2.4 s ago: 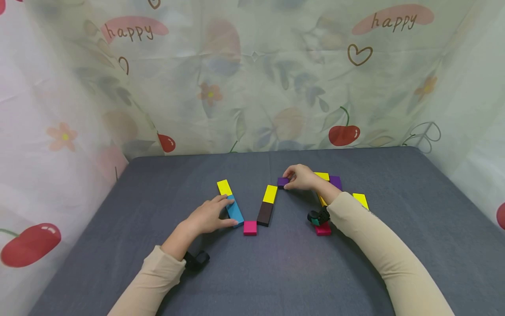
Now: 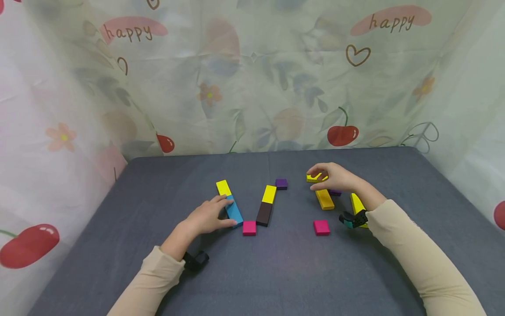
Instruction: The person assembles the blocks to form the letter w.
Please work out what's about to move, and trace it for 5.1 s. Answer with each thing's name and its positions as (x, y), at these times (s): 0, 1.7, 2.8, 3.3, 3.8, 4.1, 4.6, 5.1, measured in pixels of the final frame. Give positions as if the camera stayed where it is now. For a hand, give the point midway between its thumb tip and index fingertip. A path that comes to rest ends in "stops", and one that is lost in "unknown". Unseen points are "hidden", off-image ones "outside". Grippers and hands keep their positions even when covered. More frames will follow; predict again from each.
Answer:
orange-yellow rectangular block: (324, 199) (323, 198) (307, 195) (301, 195) (297, 196) (297, 196) (296, 196) hidden
right hand: (308, 181) (318, 196) (302, 194) (296, 194) (294, 194) stops

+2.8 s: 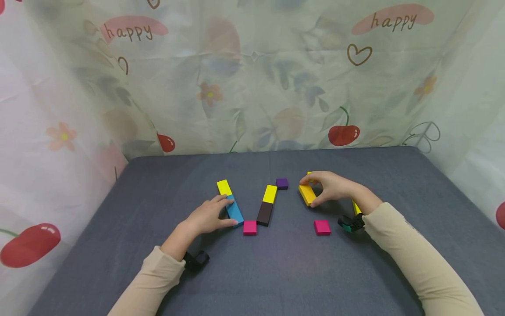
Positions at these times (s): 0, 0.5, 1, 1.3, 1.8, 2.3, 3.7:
orange-yellow rectangular block: (308, 195) (301, 195) (298, 196) (297, 196) (297, 195) hidden (297, 195)
right hand: (303, 194) (297, 193) (295, 194) stops

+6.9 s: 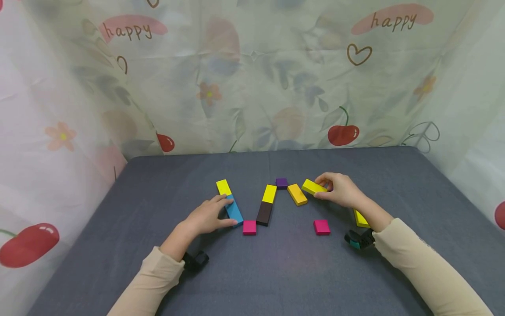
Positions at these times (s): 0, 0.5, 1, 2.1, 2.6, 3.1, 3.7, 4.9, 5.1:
short yellow rectangular block: (314, 188) (313, 195) (312, 200) (309, 207) (310, 208) (310, 210) stops
right hand: (313, 189) (311, 195) (311, 199) (307, 206) (309, 208) (309, 208) (308, 210) (308, 208) (312, 208)

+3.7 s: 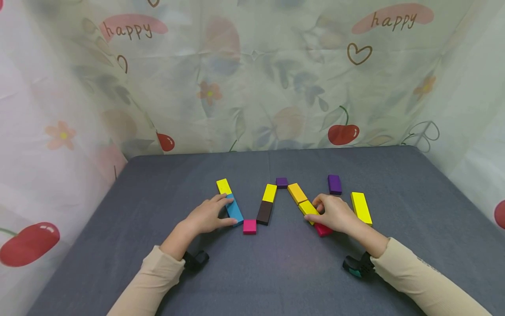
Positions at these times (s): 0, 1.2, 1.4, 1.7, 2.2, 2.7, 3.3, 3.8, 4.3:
right hand: (308, 209) (308, 207) (312, 207) (318, 213) (322, 224) (323, 226) (323, 224) (325, 224) (327, 222)

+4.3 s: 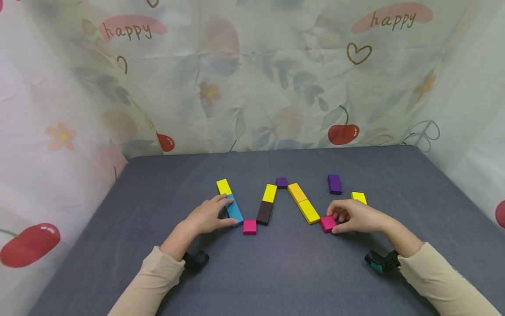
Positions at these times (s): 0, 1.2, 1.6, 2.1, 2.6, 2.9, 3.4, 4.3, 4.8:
long yellow rectangular block: (359, 198) (359, 198) (359, 198) (359, 198) (359, 198) (359, 212) (353, 210) (342, 209) (341, 206)
right hand: (327, 222) (327, 223) (336, 210) (351, 201) (354, 205) (353, 206) (348, 205) (337, 205) (335, 203)

